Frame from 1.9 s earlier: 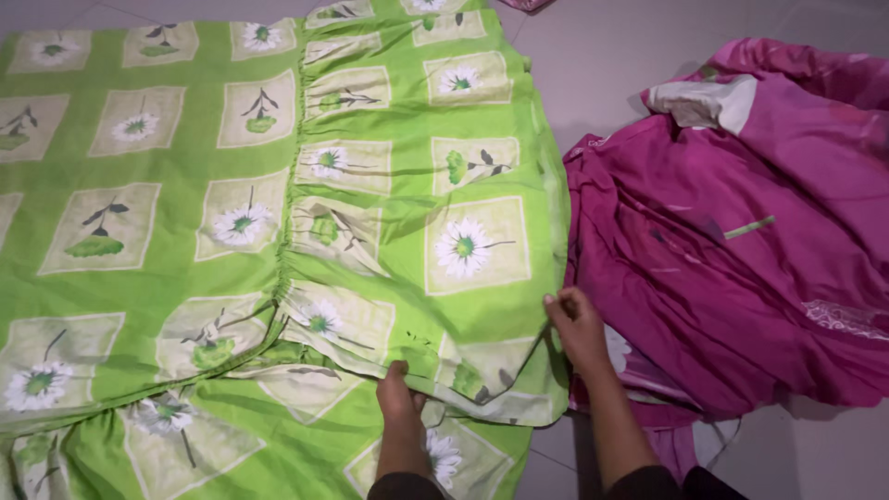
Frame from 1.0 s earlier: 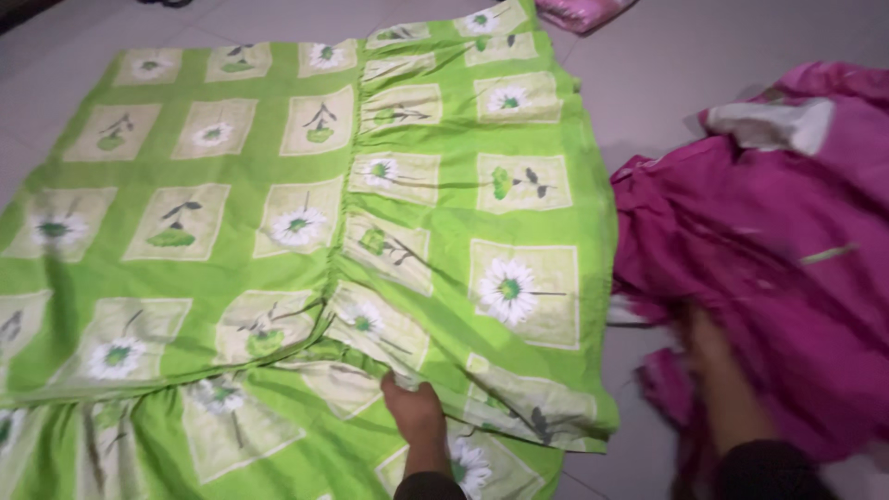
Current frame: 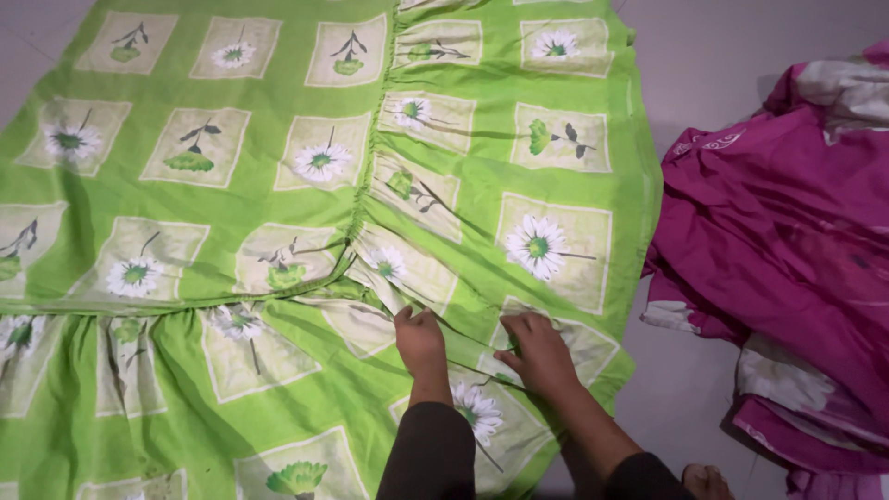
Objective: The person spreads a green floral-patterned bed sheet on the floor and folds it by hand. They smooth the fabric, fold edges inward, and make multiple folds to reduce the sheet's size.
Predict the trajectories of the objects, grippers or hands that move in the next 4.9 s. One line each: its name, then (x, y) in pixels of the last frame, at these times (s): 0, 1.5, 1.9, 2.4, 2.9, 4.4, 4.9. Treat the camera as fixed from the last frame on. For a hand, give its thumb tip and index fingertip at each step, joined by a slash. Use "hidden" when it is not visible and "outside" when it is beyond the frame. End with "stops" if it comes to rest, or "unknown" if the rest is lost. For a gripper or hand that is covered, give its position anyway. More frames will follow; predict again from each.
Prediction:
green floral bed sheet: (333, 187) (335, 184) (336, 168) (336, 162) (320, 168) (347, 149) (380, 134)
left hand: (427, 309)/(410, 309) (386, 270)/(371, 285) (337, 261)/(338, 264) (412, 256)/(372, 241) (480, 286)/(447, 260) (582, 243)/(560, 215) (620, 211)/(590, 188)
right hand: (498, 356)/(505, 319) (536, 359)/(545, 352) (488, 385)/(493, 369) (491, 390)/(511, 394) (506, 282)/(514, 276) (664, 146)/(663, 145) (624, 114)/(622, 108)

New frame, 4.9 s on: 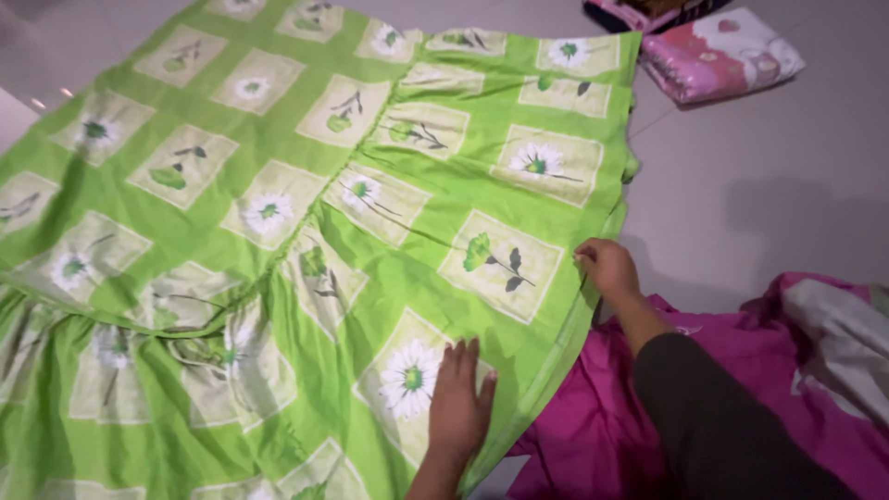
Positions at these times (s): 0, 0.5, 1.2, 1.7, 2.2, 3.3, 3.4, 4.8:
green floral bed sheet: (275, 222) (285, 219) (271, 225) (278, 239) (282, 251) (276, 264) (279, 258) (265, 287)
left hand: (493, 379)/(473, 340) (543, 399)/(531, 356) (511, 421)/(517, 388) (510, 417)/(505, 403) (509, 411)/(504, 404) (514, 454)/(503, 437) (509, 453)/(499, 434) (513, 487)/(506, 475)
right hand: (577, 258)/(579, 250) (564, 257)/(569, 255) (687, 283)/(702, 261) (580, 290)/(583, 296) (576, 297)/(582, 302) (580, 299)/(596, 307) (578, 299)/(591, 311) (488, 335)/(495, 324)

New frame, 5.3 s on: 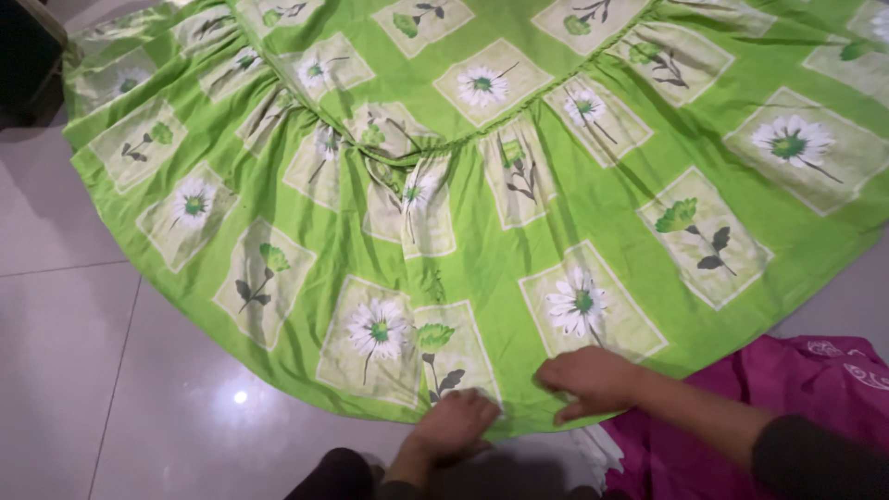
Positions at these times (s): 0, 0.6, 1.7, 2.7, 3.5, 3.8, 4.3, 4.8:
green floral bed sheet: (458, 146) (444, 151) (456, 121) (527, 107) (505, 101) (499, 101) (492, 119) (494, 103)
magenta bed sheet: (764, 403) (764, 403) (764, 403) outside outside stops
left hand: (491, 449)/(491, 414) (440, 432)/(431, 407) (538, 349)/(536, 343) (668, 379)/(663, 348) (663, 374)/(662, 358) (662, 376)/(660, 371) (683, 407)/(680, 402) (708, 330)/(710, 312)
right hand: (560, 425)/(554, 389) (509, 436)/(492, 411) (595, 425)/(606, 421) outside (762, 311)/(767, 332) (765, 308)/(791, 323) (790, 319)/(818, 333) outside

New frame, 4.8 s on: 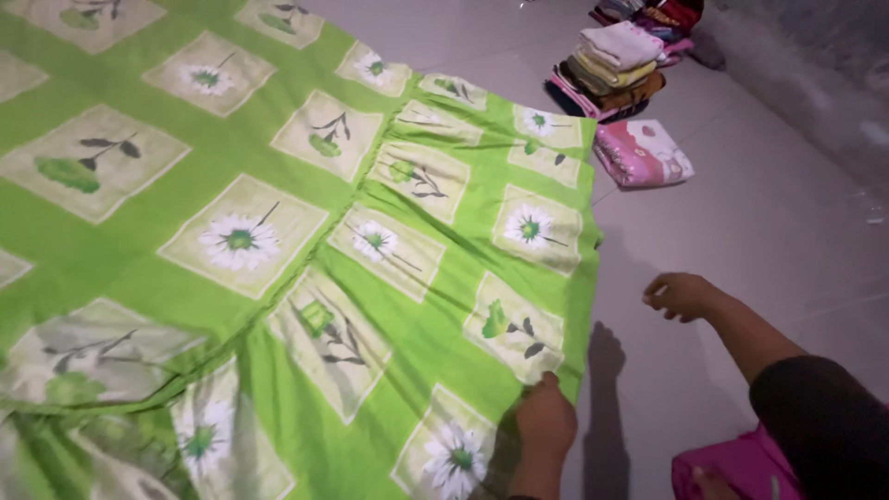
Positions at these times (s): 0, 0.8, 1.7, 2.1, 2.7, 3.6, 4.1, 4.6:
green floral bed sheet: (264, 250) (347, 248) (334, 252) (346, 260) (358, 259) (359, 263) (378, 247) (379, 243)
left hand: (560, 402)/(551, 382) (585, 356)/(572, 344) (563, 361)/(560, 355) (575, 355)/(562, 347) (581, 355)/(569, 352) (588, 363)/(578, 357) (590, 343)/(577, 337) (583, 347)/(577, 342)
right hand: (645, 299)/(650, 294) (596, 335)/(569, 320) (592, 339)/(575, 326) (590, 331)/(579, 324) (596, 340)/(583, 330) (605, 335)/(596, 333) (597, 274)/(589, 268) (608, 277)/(607, 274)

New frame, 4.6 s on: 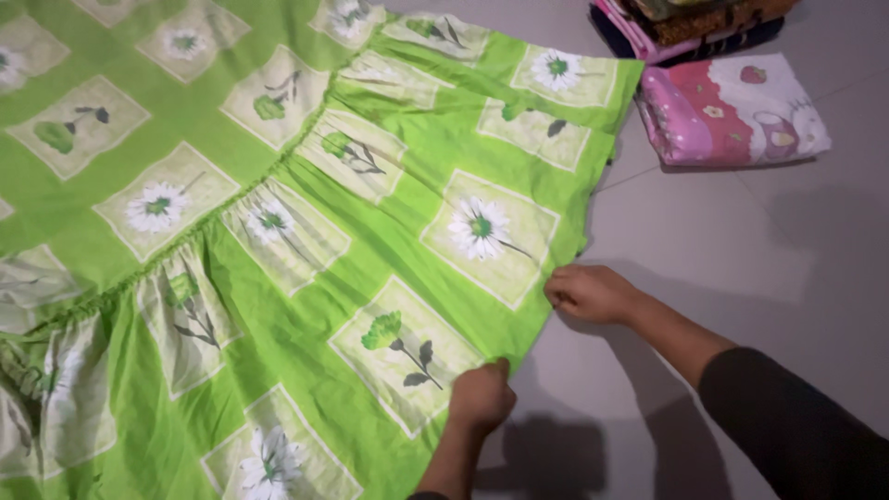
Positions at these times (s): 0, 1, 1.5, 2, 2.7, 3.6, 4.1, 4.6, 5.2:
green floral bed sheet: (222, 222) (141, 239) (153, 231) (156, 230) (187, 210) (211, 203) (227, 195) (208, 210) (221, 204)
left hand: (500, 384)/(500, 374) (421, 345)/(419, 332) (442, 344)/(426, 324) (480, 328)/(461, 307) (462, 320)/(456, 309) (503, 309)/(495, 315) (518, 305)/(499, 308) (526, 316)/(516, 320) (534, 320)/(519, 317)
right hand: (559, 301)/(558, 297) (526, 291)/(539, 280) (465, 300)/(458, 272) (493, 265)/(497, 250) (555, 235)/(556, 227) (500, 268)/(523, 267) (523, 218)/(539, 208) (492, 239)/(505, 236) (586, 247)/(595, 242)

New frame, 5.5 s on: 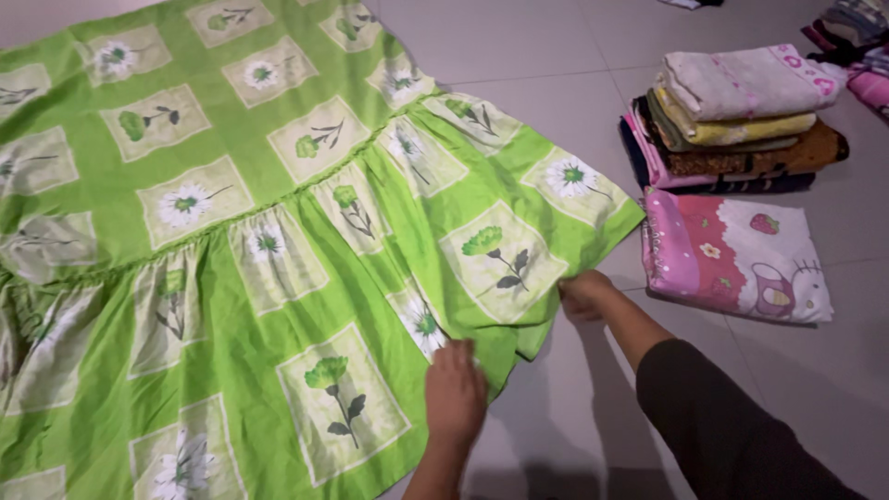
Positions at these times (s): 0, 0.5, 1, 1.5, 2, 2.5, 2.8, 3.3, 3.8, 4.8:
green floral bed sheet: (229, 222) (245, 212) (244, 216) (241, 217) (251, 214) (240, 214) (248, 220) (255, 216) (244, 221) (267, 213)
left hand: (481, 375)/(465, 343) (473, 342)/(468, 339) (426, 320)/(421, 322) (475, 339)/(478, 310) (443, 291)/(438, 280) (451, 284)/(445, 268) (436, 289)/(439, 276) (435, 266)/(447, 259) (438, 282)/(443, 270) (500, 375)/(499, 359)
right hand: (558, 284)/(563, 297) (564, 268)/(582, 281) (536, 223)/(534, 226) (540, 262)/(537, 276) (527, 263)/(526, 275) (548, 309)/(555, 303) (589, 283)/(607, 279) (478, 312)/(490, 302) (569, 368)/(581, 370) (549, 255)/(552, 255)

